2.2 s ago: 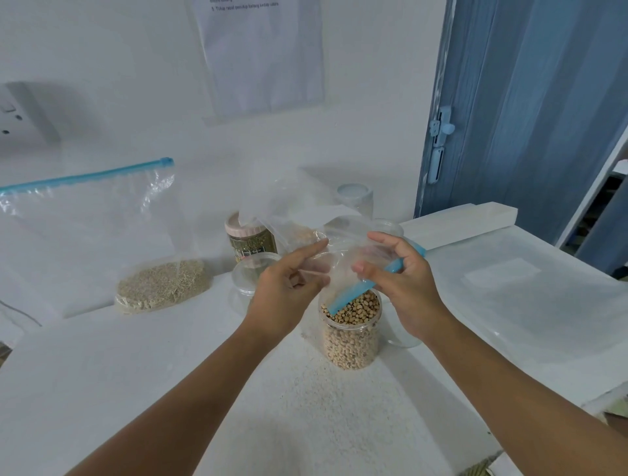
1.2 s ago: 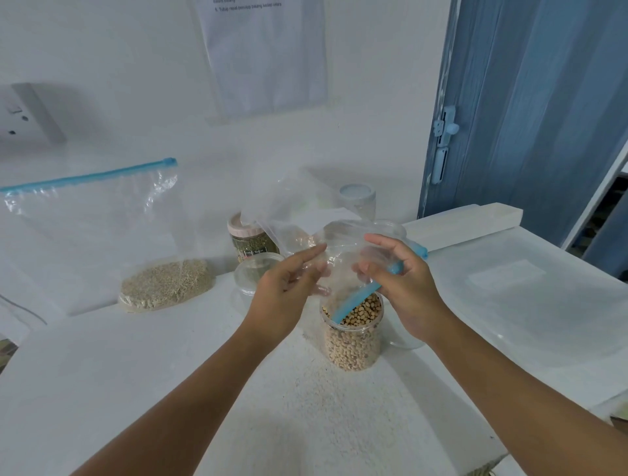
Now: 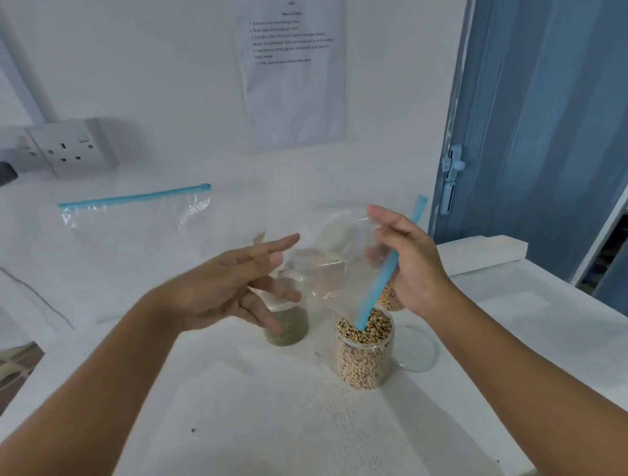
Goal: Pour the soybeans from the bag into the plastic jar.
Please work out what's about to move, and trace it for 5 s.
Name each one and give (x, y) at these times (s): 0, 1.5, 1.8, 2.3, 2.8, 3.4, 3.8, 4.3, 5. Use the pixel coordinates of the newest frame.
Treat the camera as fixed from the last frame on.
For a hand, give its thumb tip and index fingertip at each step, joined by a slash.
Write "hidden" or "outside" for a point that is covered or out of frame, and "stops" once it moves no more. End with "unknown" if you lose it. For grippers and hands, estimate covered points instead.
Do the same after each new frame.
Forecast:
clear empty zip bag with blue seal: (339, 265) (199, 330) (186, 320) (200, 335) (258, 316) (440, 294) (452, 288) (502, 281) (540, 326)
left hand: (278, 259)/(298, 240) (197, 259)/(217, 247) (174, 244)/(190, 224) (150, 253)/(163, 237) (210, 228)/(219, 215) (377, 225)/(379, 217) (404, 223)/(405, 215) (440, 228)/(444, 232) (478, 312)/(475, 294)
right hand: (376, 233)/(369, 211) (298, 241)/(286, 225) (289, 250)/(292, 221) (276, 247)/(264, 233) (330, 227)/(331, 209) (469, 226)/(450, 214) (479, 231)/(462, 221) (528, 213)/(505, 210) (540, 274)/(526, 271)

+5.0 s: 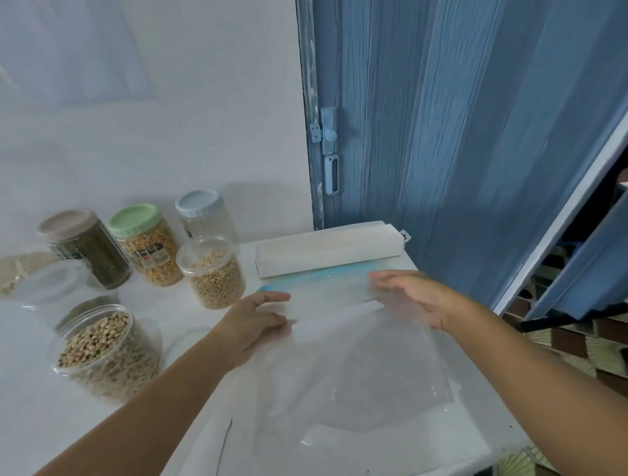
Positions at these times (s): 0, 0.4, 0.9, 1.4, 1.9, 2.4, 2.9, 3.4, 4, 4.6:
long white cardboard box: (331, 250) (331, 250) (339, 236) (336, 248) stops
left hand: (283, 324)/(290, 302) (283, 292)/(279, 261) (288, 246)/(298, 230) (290, 264)/(302, 250) (334, 343)/(326, 286) (353, 412)/(335, 338) (357, 429)/(335, 344) (357, 428)/(336, 344) (305, 349)/(304, 338) (122, 362)/(59, 326)
right hand: (375, 285)/(368, 278) (376, 287)/(370, 283) (381, 285)/(371, 277) (374, 274)/(364, 271) (339, 300)/(341, 286) (352, 370)/(352, 325) (354, 379)/(355, 329) (354, 379)/(355, 328) (351, 342)/(350, 307) (185, 401)/(217, 336)

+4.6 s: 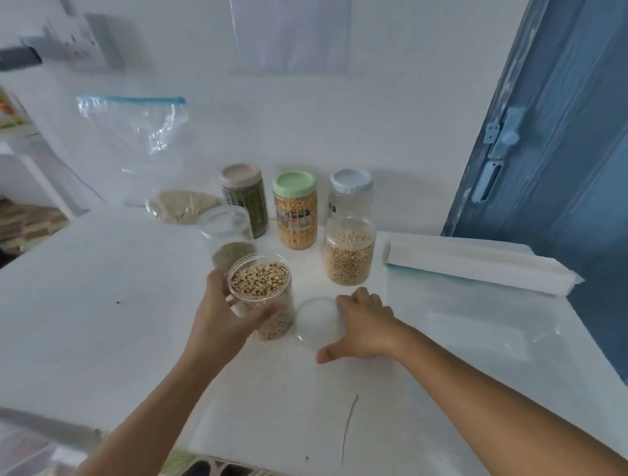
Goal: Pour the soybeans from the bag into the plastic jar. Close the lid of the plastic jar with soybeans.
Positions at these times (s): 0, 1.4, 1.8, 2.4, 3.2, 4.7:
clear jar full of pale soybeans: (264, 297) (271, 288) (278, 281) (268, 265) (260, 260) (241, 229)
round transparent lid: (320, 322) (260, 260) (268, 254) (263, 241) (266, 241) (253, 222)
clear lidded jar of tan beans: (349, 252) (349, 252) (349, 252) (349, 252) (349, 252) (305, 249)
left hand: (285, 308)/(237, 261) (277, 301)/(262, 256) (283, 296)/(270, 251) (283, 284)/(273, 234) (275, 284)/(269, 237) (320, 254)/(322, 229)
right hand: (315, 360)/(340, 310) (233, 285)/(261, 238) (245, 263)/(284, 235) (238, 249)/(300, 229) (249, 259)/(302, 231) (349, 228)/(351, 197)

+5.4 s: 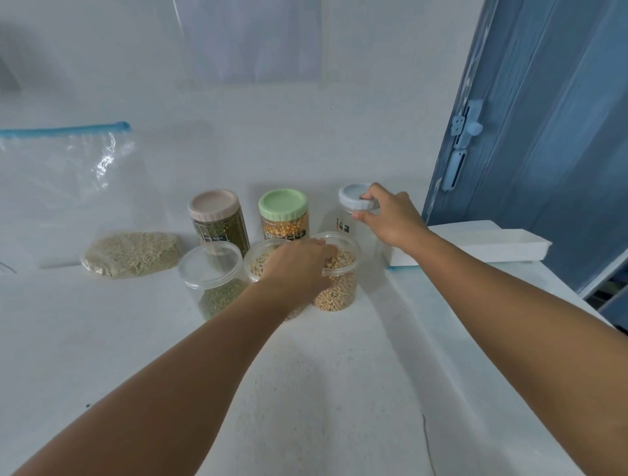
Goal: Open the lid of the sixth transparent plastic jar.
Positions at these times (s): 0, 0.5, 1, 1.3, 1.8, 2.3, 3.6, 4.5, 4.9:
clear lidded jar of tan beans: (335, 275) (327, 280) (254, 321) stops
empty clear jar with label: (357, 222) (382, 249) (367, 295) (301, 332) (294, 331) (259, 335) (234, 342) (243, 343) (246, 338)
pale blue jar lid: (359, 195) (387, 218) (374, 265) (300, 293) (289, 292) (247, 298) (211, 304) (214, 311) (205, 281)
left hand: (335, 274)/(337, 243) (331, 275)/(334, 242) (344, 313)/(334, 227) (327, 352)/(287, 267) (319, 348)/(281, 274) (269, 355)/(244, 283) (221, 369)/(218, 298) (228, 370)/(225, 299) (226, 372)/(223, 299)
right hand: (355, 210)/(363, 201) (380, 234)/(390, 222) (369, 295)/(373, 273) (313, 330)/(314, 286) (274, 324)/(294, 276) (220, 329)/(260, 286) (169, 344)/(220, 274) (210, 354)/(192, 285) (202, 327)/(176, 250)

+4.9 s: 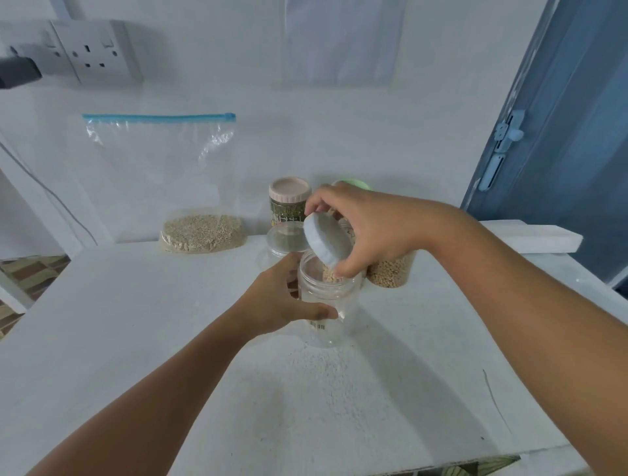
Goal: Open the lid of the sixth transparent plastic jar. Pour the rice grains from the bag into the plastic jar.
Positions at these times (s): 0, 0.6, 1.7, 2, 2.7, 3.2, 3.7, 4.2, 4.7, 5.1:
pale blue jar lid: (328, 240) (392, 307) (386, 321) stops
zip bag of rice grains: (177, 186) (177, 186) (177, 186) (177, 186) (177, 186) (181, 187) (188, 226) (183, 234) (186, 234) (200, 240)
left hand: (335, 318)/(322, 263) (337, 317)/(325, 260) (323, 322)/(320, 268) (213, 251)/(202, 237) (139, 164)/(138, 157) (126, 161)/(118, 151) (129, 189)/(121, 178) (198, 155)/(199, 137) (227, 149)/(233, 142) (148, 152)/(155, 145)
right hand: (333, 274)/(308, 213) (386, 322)/(406, 295) (340, 288)/(343, 243) (296, 223)/(294, 214) (210, 166)/(205, 152) (223, 159)/(218, 150) (242, 165)/(233, 157) (240, 164)/(247, 161) (252, 171)/(257, 166) (269, 177)/(273, 172)

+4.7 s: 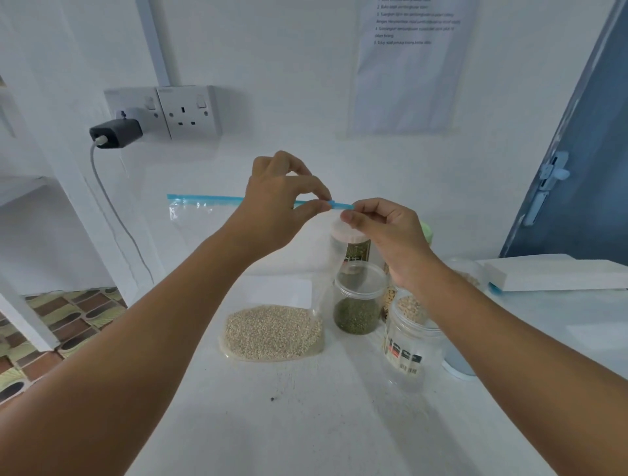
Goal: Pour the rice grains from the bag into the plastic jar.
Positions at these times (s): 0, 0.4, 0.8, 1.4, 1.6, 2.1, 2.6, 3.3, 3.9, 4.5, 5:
zip bag of rice grains: (270, 278) (278, 283) (279, 286) (278, 287) (277, 287) (280, 296) (270, 287) (290, 310) (304, 313) (315, 309) (284, 299)
left hand: (327, 199)/(329, 192) (248, 202)/(251, 195) (201, 207)/(203, 203) (222, 200)/(219, 182) (251, 230)/(246, 233) (259, 226)/(268, 237) (202, 207)/(204, 223) (284, 218)/(281, 243) (249, 301)/(255, 291) (260, 311)/(275, 298) (200, 268)/(201, 256)
right hand: (345, 218)/(351, 213) (355, 222)/(358, 217) (360, 229)/(364, 225) (306, 226)/(305, 230) (301, 229)/(305, 232) (286, 241)/(300, 244) (298, 193)/(304, 209) (287, 198)/(277, 192) (318, 221)/(297, 230) (323, 211)/(308, 206) (339, 227)/(323, 213)

